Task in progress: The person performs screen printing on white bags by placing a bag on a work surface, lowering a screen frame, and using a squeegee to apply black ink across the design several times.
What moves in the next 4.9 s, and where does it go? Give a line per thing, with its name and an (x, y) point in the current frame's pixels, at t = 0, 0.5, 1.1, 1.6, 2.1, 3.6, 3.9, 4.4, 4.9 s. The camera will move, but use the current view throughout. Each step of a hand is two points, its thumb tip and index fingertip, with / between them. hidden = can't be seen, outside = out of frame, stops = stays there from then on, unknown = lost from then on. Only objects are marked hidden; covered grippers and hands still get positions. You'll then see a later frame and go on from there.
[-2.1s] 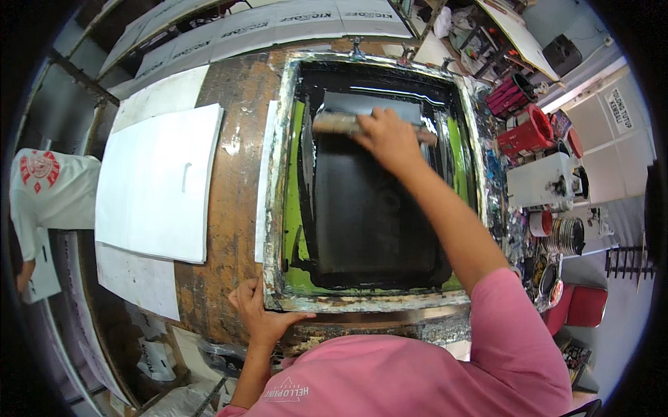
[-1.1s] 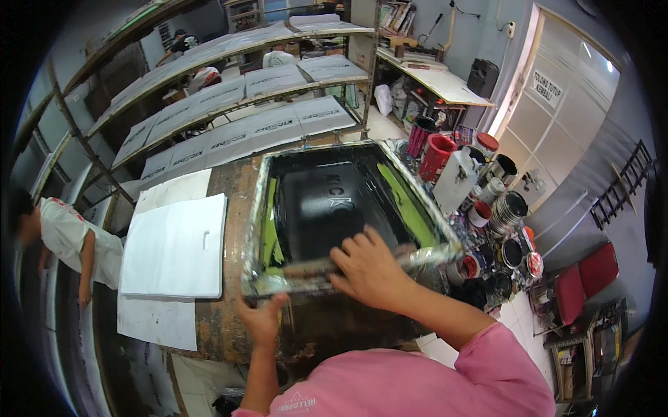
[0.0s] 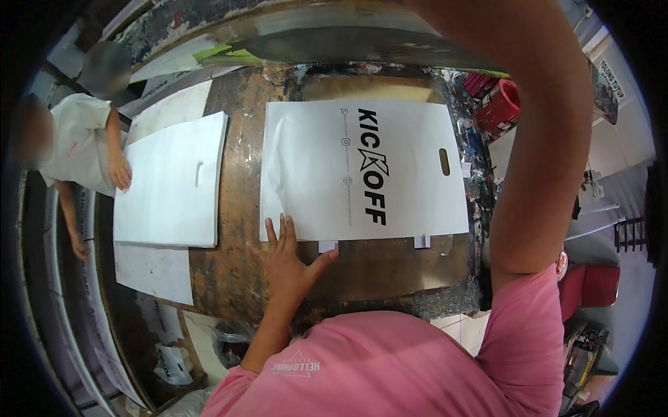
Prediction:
ink-stained screen printing frame: (355, 36) (366, 45) (338, 103) (368, 167) (363, 166) (377, 159) (370, 118) (369, 43) (396, 71)
wooden squeegee: outside outside (380, 46) (376, 257) (362, 146) (413, 158) (414, 64) outside (423, 11)
white plastic bag: (362, 172) (327, 163) (198, 208) (175, 215) (175, 215) (175, 215) hidden hidden hidden
white plastic bag: hidden (265, 173) (265, 173) (265, 173) (265, 173) (265, 173) (265, 173) (265, 173) (355, 161)
left hand: (332, 251)/(287, 216) (213, 207)/(202, 190) (180, 218)/(144, 189) (305, 277)/(271, 244) (309, 291)/(270, 250) (279, 238)/(232, 203) (289, 231)/(249, 208) (325, 247)/(283, 218) (239, 195)/(234, 175)
right hand: outside outside (352, 63)/outside (360, 272)/(363, 250) (348, 160)/(350, 141) (369, 172)/(400, 148) (373, 70)/(410, 56) outside/(430, 23) outside/(404, 20)

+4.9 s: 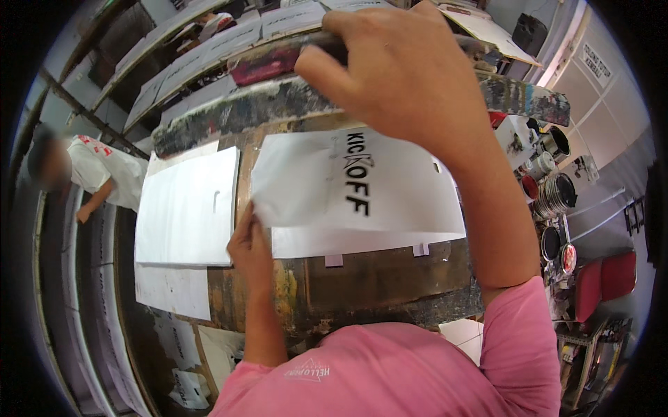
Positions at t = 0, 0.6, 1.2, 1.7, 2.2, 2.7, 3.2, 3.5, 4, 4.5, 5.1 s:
ink-stained screen printing frame: (344, 99) (348, 114) (363, 186) (365, 187) (364, 187) (363, 186) (342, 154) (327, 102) (329, 67) (336, 96) (365, 187)
wooden squeegee: (355, 52) (369, 70) (377, 267) (355, 142) (353, 133) (381, 256) (359, 111) (338, 58) (327, 31) (359, 52) (375, 267)
white plastic bag: (353, 182) (214, 220) (168, 206) (168, 206) (168, 206) (168, 206) hidden hidden hidden hidden hidden
white plastic bag: (360, 242) (360, 242) (360, 242) (360, 242) (360, 242) (360, 242) (360, 242) (360, 242) (335, 180) (205, 209) (180, 217)
left hand: (252, 216)/(247, 199) (165, 221)/(149, 207) (317, 294)/(284, 264) (318, 304)/(282, 269) (318, 301)/(275, 265) (305, 279)/(266, 252) (331, 264)/(287, 236) (336, 263)/(298, 237) (249, 225)/(237, 210) (171, 237)/(148, 229) (314, 292)/(287, 271)
right hand: (311, 34)/(349, 61) (329, 77)/(352, 43) (364, 282)/(363, 260) (341, 155)/(343, 141) (336, 143)/(345, 131) (363, 267)/(372, 245) (333, 119)/(365, 97) (319, 43)/(371, 66) (312, 21)/(366, 46) (325, 53)/(351, 21) (359, 281)/(360, 260)

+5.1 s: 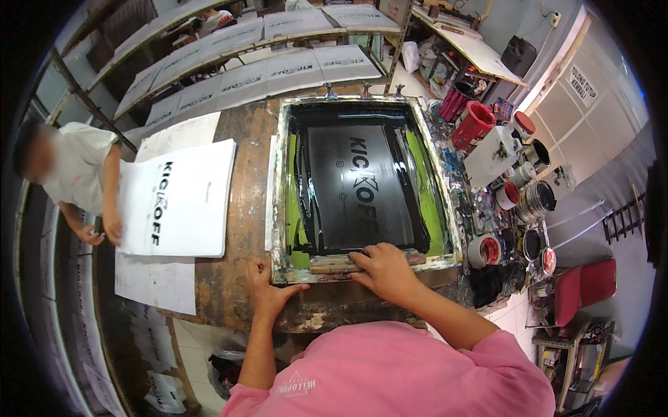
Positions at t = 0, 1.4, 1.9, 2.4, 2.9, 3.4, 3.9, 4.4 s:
ink-stained screen printing frame: (360, 186) (359, 179) (367, 148) (355, 78) (344, 60) (347, 81) (362, 172) (360, 186)
wooden squeegee: (367, 262) (368, 231) (388, 152) (373, 41) (365, 26) (370, 45) (378, 233) (363, 249)
white plastic bag: (269, 193) (269, 193) (269, 193) (269, 193) (344, 179) (211, 216) (147, 255) (147, 255)
left hand: (305, 287)/(278, 265) (304, 286)/(266, 253) (288, 239)/(239, 201) (331, 263)/(290, 236) (262, 218)/(254, 206) (153, 243)/(136, 234) (303, 265)/(260, 224) (308, 293)/(276, 267)
right hand: (352, 275)/(353, 255) (348, 238)/(358, 220) (355, 166)/(376, 147) (356, 42)/(382, 44) (354, 20)/(374, 22) (353, 43)/(373, 35) (360, 247)/(364, 202) (353, 262)/(350, 239)

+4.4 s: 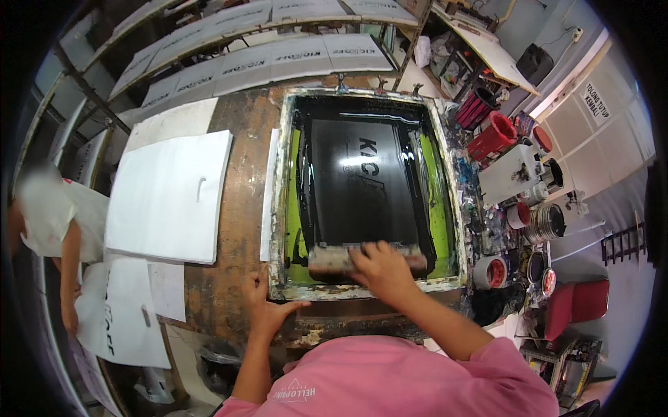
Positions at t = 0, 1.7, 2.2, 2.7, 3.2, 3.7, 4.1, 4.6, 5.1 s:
ink-stained screen printing frame: (367, 190) (398, 160) (385, 61) (368, 39) (374, 55) (377, 190) (363, 184) (356, 190) (361, 190)
wooden squeegee: (367, 261) (423, 157) (420, 20) (411, 0) (420, 20) (391, 255) (370, 264) (362, 117) (365, 169)
white plastic bag: (267, 196) (267, 196) (267, 196) (351, 186) (210, 226) (130, 273) stops
left hand: (306, 302)/(272, 272) (306, 250)/(258, 215) (331, 272)/(285, 241) (268, 229)/(249, 208) (129, 237)/(105, 226) (307, 293)/(275, 244) (305, 301)/(274, 266) (310, 310)/(269, 265) (309, 303)/(263, 259)
right hand: (355, 273)/(354, 249) (385, 165)/(414, 149) (412, 19)/(432, 28) outside (411, 8)/(427, 13) (374, 271)/(379, 236) (361, 279)/(356, 255) (346, 123)/(355, 115) (352, 175)/(361, 163)

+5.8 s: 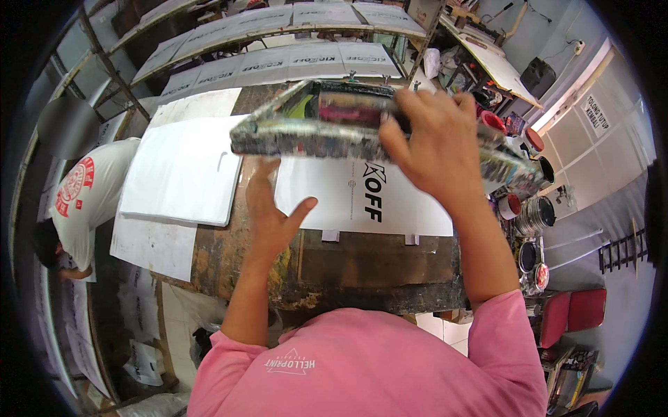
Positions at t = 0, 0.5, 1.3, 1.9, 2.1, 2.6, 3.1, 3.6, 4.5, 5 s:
ink-stained screen printing frame: (376, 127) (374, 53) (397, 68) (382, 76) (388, 79) (375, 160) (370, 173) (366, 178) (377, 165) (405, 122)
wooden squeegee: (407, 115) (391, 27) (407, 37) (411, 46) (414, 51) (399, 201) (370, 244) (365, 123) (378, 230) (407, 111)
white plastic bag: (360, 196) (360, 196) (366, 177) (246, 189) (207, 188) (96, 191) (96, 191) (96, 191) (96, 191) hidden
left hand: (314, 203)/(264, 159) (332, 247)/(295, 216) (326, 184)/(307, 165) (170, 212)/(161, 198) (151, 199)/(129, 193) (300, 235)/(266, 187) (307, 272)/(278, 235) (305, 280)/(278, 248) (305, 256)/(273, 223) (319, 227)/(280, 194)
right hand: (384, 120)/(403, 112) (392, 18)/(415, 52) (392, 30)/(415, 45) (386, 42)/(407, 43) (387, 46)/(408, 38) (374, 213)/(387, 175) (358, 259)/(357, 235) (350, 129)/(358, 121) (356, 239)/(370, 224) (384, 107)/(403, 100)

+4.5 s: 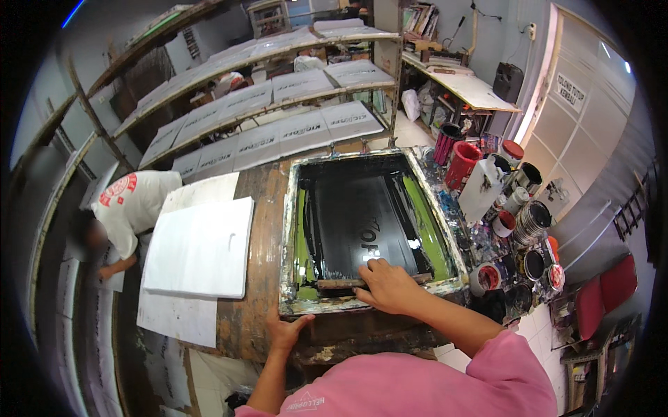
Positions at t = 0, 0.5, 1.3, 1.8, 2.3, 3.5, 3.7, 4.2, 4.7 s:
ink-stained screen printing frame: (363, 224) (362, 187) (369, 161) (373, 161) (364, 163) (360, 156) (355, 179) (347, 229) (363, 238)
wooden squeegee: (374, 281) (362, 177) (358, 131) (362, 137) (361, 138) (362, 128) (364, 161) (360, 283) (366, 267)
white plastic bag: (359, 241) (359, 241) (359, 241) (359, 241) (361, 235) (185, 242) (139, 254) stops
left hand: (314, 315)/(283, 290) (324, 289)/(285, 265) (338, 301)/(302, 282) (334, 299)/(303, 279) (338, 282)/(306, 265) (239, 263)/(224, 248) (268, 256)/(243, 230) (301, 319)/(278, 306) (314, 335)/(289, 311)
right hand: (356, 293)/(366, 278) (341, 180)/(358, 168) (327, 133)/(352, 133) (327, 140)/(351, 138) (329, 138)/(352, 135) (334, 132)/(356, 130) (335, 171)/(351, 137) (348, 299)/(353, 285) (357, 281)/(354, 261)

